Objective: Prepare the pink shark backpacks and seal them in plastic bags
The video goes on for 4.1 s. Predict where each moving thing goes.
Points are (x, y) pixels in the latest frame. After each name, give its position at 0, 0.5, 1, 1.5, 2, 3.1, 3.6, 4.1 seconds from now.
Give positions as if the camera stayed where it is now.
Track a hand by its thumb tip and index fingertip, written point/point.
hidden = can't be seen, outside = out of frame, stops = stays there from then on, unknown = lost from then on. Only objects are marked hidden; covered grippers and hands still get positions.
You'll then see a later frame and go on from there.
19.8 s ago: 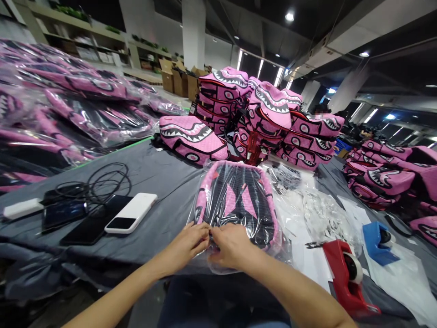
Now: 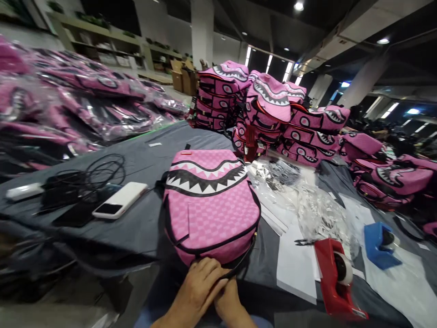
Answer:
pink checkered shark backpack: (210, 205) (205, 204) (200, 202) stops
white tissue paper sheet: (297, 262) (296, 263) (283, 263) (242, 274) (190, 284) (223, 270) (232, 261) (212, 270)
right hand: (205, 277)/(199, 283) (289, 270)/(294, 274) (271, 272)/(274, 282) (233, 295)/(238, 290) (226, 273)/(217, 272) (239, 251)/(242, 254) (249, 244)/(252, 244) (229, 263)/(234, 263)

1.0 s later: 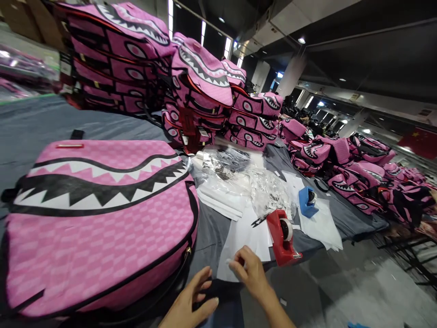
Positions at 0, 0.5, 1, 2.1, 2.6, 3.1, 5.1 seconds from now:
pink checkered shark backpack: (106, 223) (106, 223) (106, 223) (106, 223) (109, 222) (112, 221) (79, 224)
white tissue paper sheet: (239, 248) (189, 285) outside (164, 292) (177, 275) (148, 301) (45, 298)
left hand: (209, 295)/(208, 270) outside/(172, 323) outside/(88, 323) (130, 326)/(141, 313) unknown
right hand: (230, 260)/(235, 266) (186, 307)/(193, 298) (175, 288)/(162, 294) (190, 257)/(195, 258) (201, 244)/(206, 242) (179, 274)/(187, 271) (150, 249)/(157, 239)

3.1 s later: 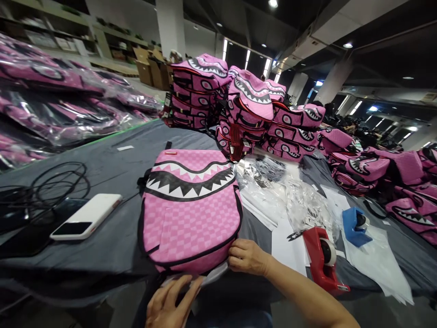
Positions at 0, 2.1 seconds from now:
white tissue paper sheet: (210, 275) (192, 232)
right hand: (226, 264)/(231, 264) (219, 234)/(224, 227)

